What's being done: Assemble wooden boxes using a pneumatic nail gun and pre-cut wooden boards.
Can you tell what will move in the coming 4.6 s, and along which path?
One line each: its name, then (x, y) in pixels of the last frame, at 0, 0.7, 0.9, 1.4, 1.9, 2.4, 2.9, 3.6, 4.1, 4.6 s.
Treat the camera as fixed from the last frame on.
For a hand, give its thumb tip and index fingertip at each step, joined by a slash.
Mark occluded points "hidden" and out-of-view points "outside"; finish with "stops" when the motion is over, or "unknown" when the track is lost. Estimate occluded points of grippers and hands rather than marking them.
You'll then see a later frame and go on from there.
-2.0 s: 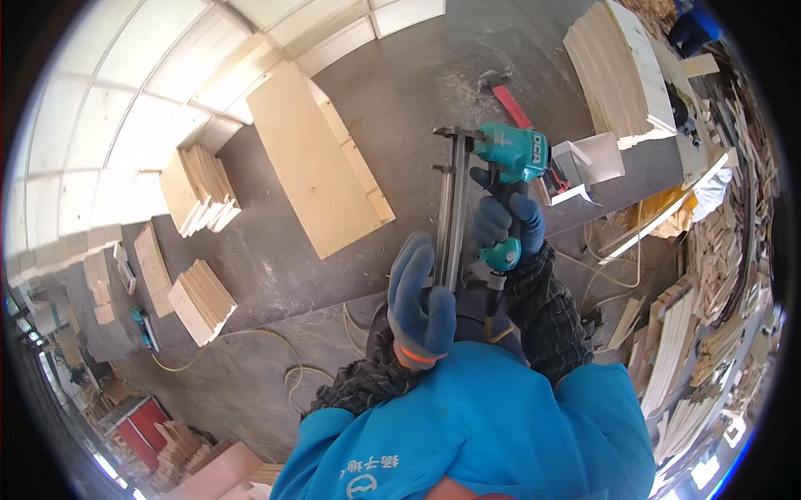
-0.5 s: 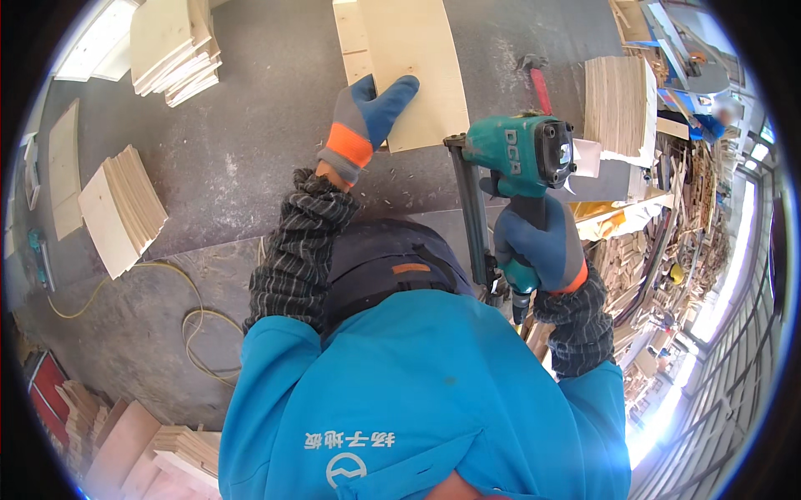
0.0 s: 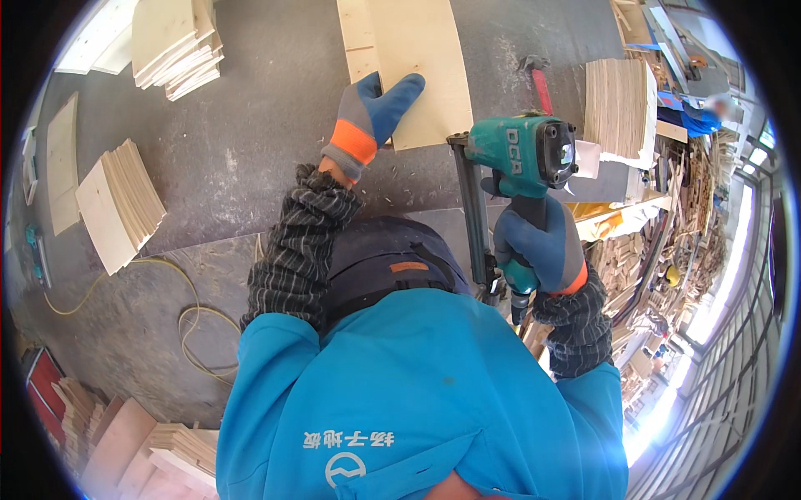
teal pneumatic nail gun: (516, 169) (508, 173) (498, 168) (506, 172) (516, 165) (511, 140) (522, 151) stops
open wooden box frame: (411, 69) (412, 65) (412, 64) (413, 62) (397, 57) (340, 98) (422, 102) (456, 89) (451, 93) (446, 91)
thin plywood panel: (63, 162) (63, 162) (63, 162) (63, 162) (63, 162) (63, 162) (63, 162) (63, 162) (61, 182) (45, 185)
left hand: (421, 81)/(419, 83) (423, 78)/(421, 82) (422, 79)/(420, 82) (424, 80)/(422, 83) (390, 82)/(395, 84) (290, 165)/(308, 150) (323, 160)/(303, 141) (92, 232)/(94, 227) (81, 219)/(87, 218) (50, 199)/(57, 202)
right hand: (508, 220)/(490, 193) (501, 225)/(484, 190) (489, 223)/(476, 203) (499, 227)/(479, 194) (515, 185)/(522, 171) (495, 149)/(513, 137) (467, 140)/(470, 136) (497, 132)/(511, 134) (491, 133)/(507, 132) (490, 135)/(500, 133)

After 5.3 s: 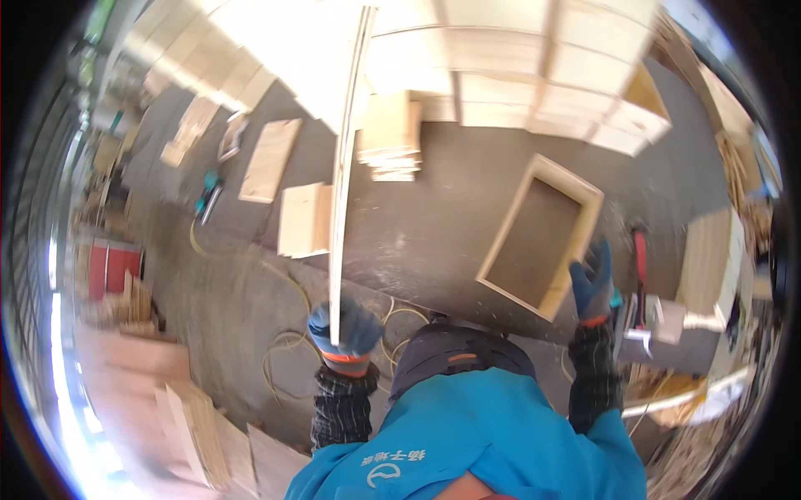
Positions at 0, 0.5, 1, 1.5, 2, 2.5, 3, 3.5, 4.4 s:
open wooden box frame: (541, 237) (541, 237) (509, 215) hidden hidden hidden (504, 263) (513, 255) (512, 254)
thin plywood panel: (347, 169) (587, 216) (559, 241) (547, 238) (551, 240) (541, 242) (530, 220) stops
left hand: (322, 309)/(338, 317) (476, 328)/(489, 348) (487, 300)/(484, 278) (480, 294)/(477, 272) (505, 313)/(507, 322) (499, 303)/(499, 303) (445, 219)/(439, 204) (449, 233)/(451, 207) (453, 229)/(457, 211)
right hand: (575, 263)/(603, 240) (581, 250)/(567, 240) (567, 260)/(570, 262) (565, 263)/(583, 259) (587, 200)/(606, 187) (578, 207)/(590, 197) (571, 263)/(583, 261) (577, 275)/(585, 253) (582, 274)/(581, 260)

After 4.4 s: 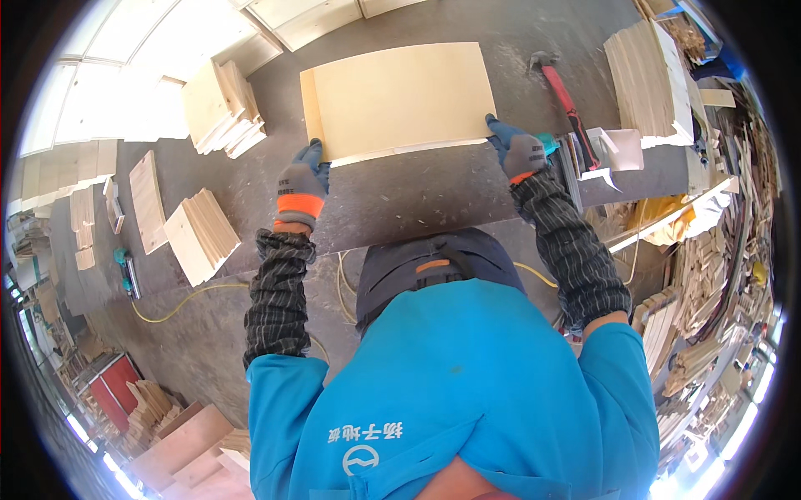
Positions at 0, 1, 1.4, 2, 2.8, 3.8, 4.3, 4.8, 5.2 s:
teal pneumatic nail gun: (549, 149) (545, 151) (543, 152) (536, 140) (528, 140) (355, 163) (311, 165) (310, 166) (344, 161)
open wooden box frame: (407, 150) hidden hidden hidden hidden (318, 115) stops
thin plywood panel: (399, 100) (406, 97) (406, 97) (402, 100) (398, 102) (379, 97) stops
left hand: (326, 160)/(321, 141) (442, 142)/(438, 124) (437, 144)/(434, 127) (443, 144)/(440, 127) (442, 143)/(439, 128) (332, 165)/(328, 146) stops
right hand: (498, 136)/(490, 121) (542, 177)/(564, 154) (538, 191)/(559, 162) (540, 197)/(530, 191) (533, 189)/(520, 174) (398, 205)/(400, 190) (352, 203)/(358, 186) (353, 204)/(359, 183) (379, 202)/(384, 181)

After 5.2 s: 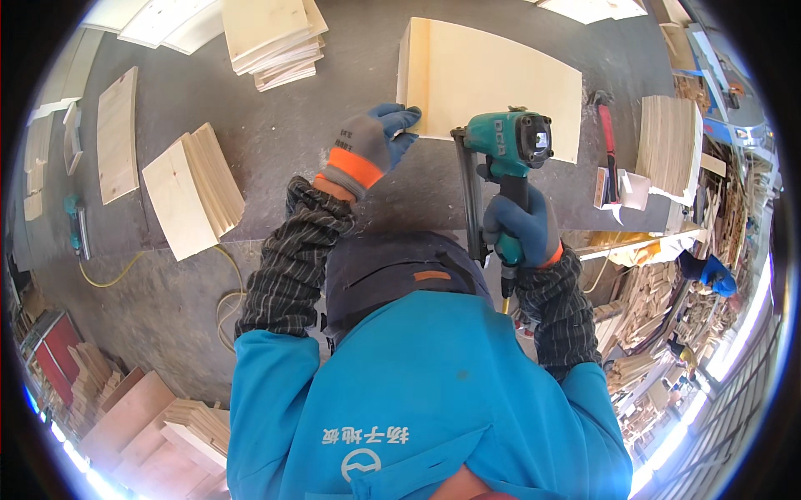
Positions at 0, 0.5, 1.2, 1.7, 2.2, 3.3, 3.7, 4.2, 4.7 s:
teal pneumatic nail gun: (507, 156) (524, 162) (543, 168) (559, 176) (580, 187) (590, 187) (617, 199) (582, 171) (573, 165)
thin plywood panel: (493, 82) (495, 86) (496, 89) (497, 91) (497, 92) (499, 92) (496, 93) (490, 89) (478, 75)
left hand: (414, 134)/(417, 115) (415, 136)/(417, 115) (411, 136)/(414, 114) (409, 135)/(410, 114) (405, 135)/(407, 115) (405, 134)/(404, 114) (400, 135)/(400, 113) (412, 108)/(393, 86) (427, 19)/(422, 5)
right hand: (500, 203)/(486, 175) (516, 210)/(501, 181) (540, 211)/(524, 188) (553, 214)/(538, 192) (575, 219)/(562, 196) (587, 217)/(572, 200) (609, 226)/(595, 205) (575, 195)/(584, 183) (571, 190)/(580, 184)

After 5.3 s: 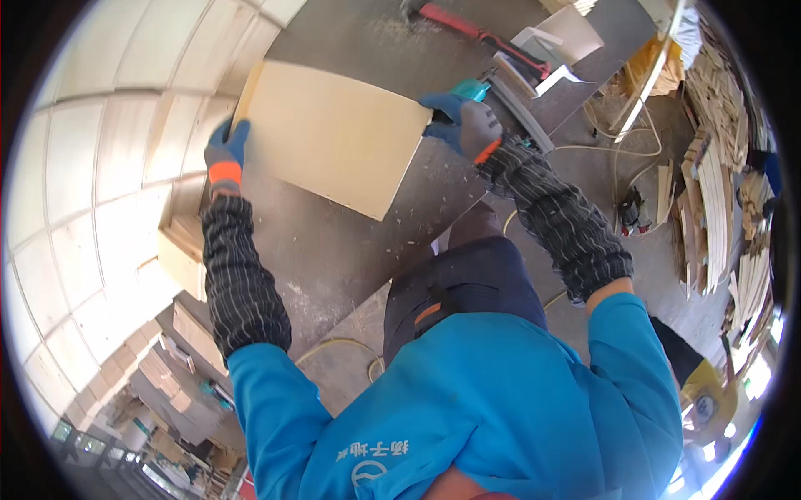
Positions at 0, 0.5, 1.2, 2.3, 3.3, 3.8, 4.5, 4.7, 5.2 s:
teal pneumatic nail gun: (478, 92) (478, 92) (480, 105) (465, 162) (456, 175) (440, 186) (441, 192) (429, 200) (418, 207)
thin plywood panel: (330, 135) (321, 135) (324, 140) (321, 143) (322, 144) (329, 153) stops
left hand: (248, 120)/(236, 119) (399, 196)/(386, 165) (396, 186)/(388, 165) (397, 185)/(390, 165) (397, 184)/(386, 163) (371, 218)/(358, 199) stops
right hand: (428, 132)/(428, 103) (431, 163)/(428, 139) (489, 136)/(502, 96) (486, 210)/(487, 195) (478, 226)/(477, 209) (460, 235)/(459, 215) (463, 242)/(455, 217) (453, 247)/(450, 225) (438, 253)/(433, 224)

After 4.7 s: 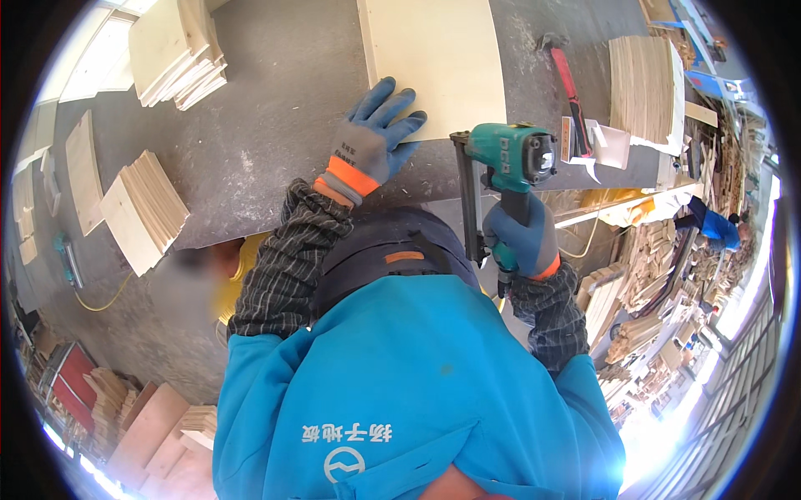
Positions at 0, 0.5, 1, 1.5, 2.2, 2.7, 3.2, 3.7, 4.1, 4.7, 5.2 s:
teal pneumatic nail gun: (507, 167) (496, 165) (493, 164) (469, 164) (554, 156) (529, 121) (532, 146) (534, 174) (534, 174) (538, 125) (556, 132)
open wooden box frame: (367, 44) (368, 45) (367, 46) (367, 45) hidden hidden (428, 90) (454, 110) hidden hidden hidden
thin plywood panel: (436, 60) (436, 59) (436, 56) (435, 53) (429, 72) (417, 72) (400, 33) (424, 42) (393, 40) (414, 39) (416, 38)
left hand: (414, 139)/(424, 117) (414, 140)/(424, 118) (400, 143)/(423, 115) (400, 138)/(425, 115) (330, 131)/(360, 110) (382, 163)/(341, 128) (338, 102)/(301, 63) (380, 106)/(361, 61) (449, 92)/(453, 61) (440, 92)/(448, 66) (447, 93)/(454, 67)
right hand: (498, 216)/(493, 197) (484, 213)/(478, 186) (482, 218)/(479, 207) (463, 213)/(458, 189) (538, 183)/(549, 171) (520, 147)/(544, 134) (505, 80)/(503, 61) (526, 103)/(524, 86) (506, 91)/(503, 78) (518, 153)/(534, 129) (540, 160)/(544, 149)

